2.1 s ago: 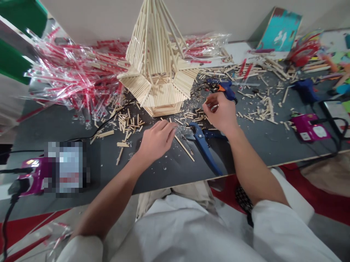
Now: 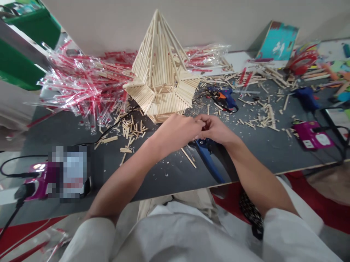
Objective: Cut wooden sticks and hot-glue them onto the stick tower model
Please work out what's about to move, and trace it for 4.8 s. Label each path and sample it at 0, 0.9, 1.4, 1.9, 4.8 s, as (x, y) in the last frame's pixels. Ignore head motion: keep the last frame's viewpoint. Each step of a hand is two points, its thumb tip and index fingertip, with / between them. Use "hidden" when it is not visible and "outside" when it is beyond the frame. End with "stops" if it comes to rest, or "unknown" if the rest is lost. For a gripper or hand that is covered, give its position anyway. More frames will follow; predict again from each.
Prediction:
wooden stick tower model: (160, 75) (160, 75) (161, 74) (181, 79) (191, 82)
left hand: (192, 132)/(197, 126) (130, 91)/(119, 91) (134, 94)/(129, 92) (147, 92)/(139, 90) (192, 104)/(187, 92)

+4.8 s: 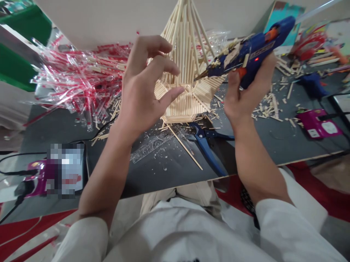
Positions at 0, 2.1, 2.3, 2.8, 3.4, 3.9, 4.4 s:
blue hot glue gun with orange trigger: hidden (255, 67) (242, 80) hidden hidden hidden hidden
short wooden stick piece: hidden hidden hidden (187, 87) (186, 74) (182, 77) (178, 77)
left hand: (186, 91)/(180, 78) (183, 90)/(177, 72) (185, 92)/(177, 74) (193, 102)/(185, 83) (202, 98)/(187, 80) (190, 84)/(178, 88) (192, 78)/(178, 83)

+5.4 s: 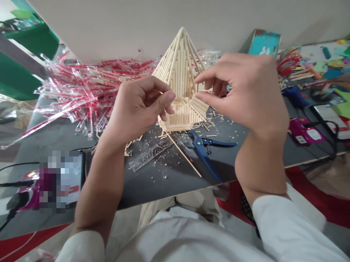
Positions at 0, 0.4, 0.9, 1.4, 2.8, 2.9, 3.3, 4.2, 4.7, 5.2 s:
left hand: (178, 96)/(174, 100) (178, 100)/(175, 103) (179, 100)/(175, 104) (177, 102)/(176, 106) (180, 108)/(181, 106) (181, 109)/(183, 101) (180, 110)/(183, 93) (183, 115)/(187, 84) (185, 121)/(191, 93) (176, 118)/(173, 113)
right hand: (198, 94)/(196, 91) (196, 94)/(192, 93) (198, 94)/(193, 94) (195, 95)/(193, 95) (193, 97)/(193, 95) (192, 98)/(194, 95) (195, 99)/(195, 92) (194, 100)/(195, 93) (192, 101)/(199, 92) (195, 102)/(198, 92)

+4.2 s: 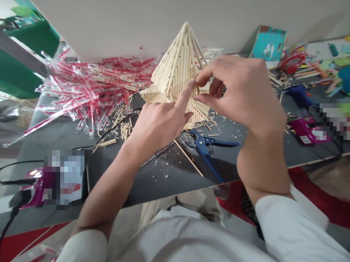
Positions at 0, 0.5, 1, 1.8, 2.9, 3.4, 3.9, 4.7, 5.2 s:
wooden stick tower model: (182, 76) (182, 76) (182, 76) (180, 81) (177, 80) (179, 84) (179, 85) (180, 84) (176, 81)
left hand: (186, 114)/(191, 82) (188, 120)/(194, 91) (179, 117)/(176, 112) (161, 87)/(156, 89) (154, 90)/(153, 94) (135, 92)/(139, 87) (119, 90)/(124, 88) (147, 93)/(144, 92) (149, 98)/(139, 88)
right hand: (197, 99)/(199, 91) (195, 99)/(203, 90) (198, 100)/(202, 90) (193, 87)/(200, 85) (190, 79)/(193, 82) (214, 61)/(214, 68) (230, 82)/(216, 90) (226, 82)/(214, 85) (208, 92)/(208, 78)

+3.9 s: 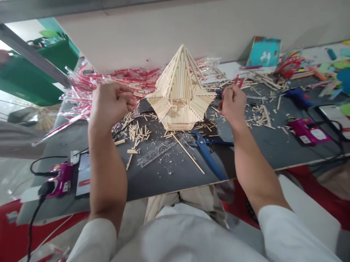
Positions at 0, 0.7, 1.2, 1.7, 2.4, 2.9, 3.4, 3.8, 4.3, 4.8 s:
wooden stick tower model: (180, 92) (182, 91) (178, 88) stops
short wooden stick piece: hidden hidden hidden hidden hidden hidden (202, 121) (211, 125) (201, 101) (209, 79)
left hand: (131, 97)/(134, 95) (153, 99)/(150, 98) (155, 103)/(147, 94) unknown
right hand: (225, 88)/(214, 95) (222, 88)/(212, 91) (206, 96)/(207, 85) (206, 115)/(207, 115) (200, 125)/(199, 126) (198, 128)/(199, 128) (204, 122)/(204, 123) (216, 122)/(214, 123) (203, 97)/(207, 105) (210, 82)/(208, 77)

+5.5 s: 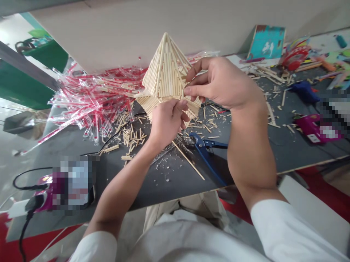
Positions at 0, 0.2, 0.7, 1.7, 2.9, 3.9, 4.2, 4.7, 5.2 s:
left hand: (187, 98)/(186, 113) (188, 98)/(187, 113) (187, 98)/(188, 108) (185, 98)/(189, 103) (187, 98)/(191, 104) (188, 97)/(192, 105) (185, 95)/(191, 103) (185, 91)/(190, 100) (184, 91)/(186, 101)

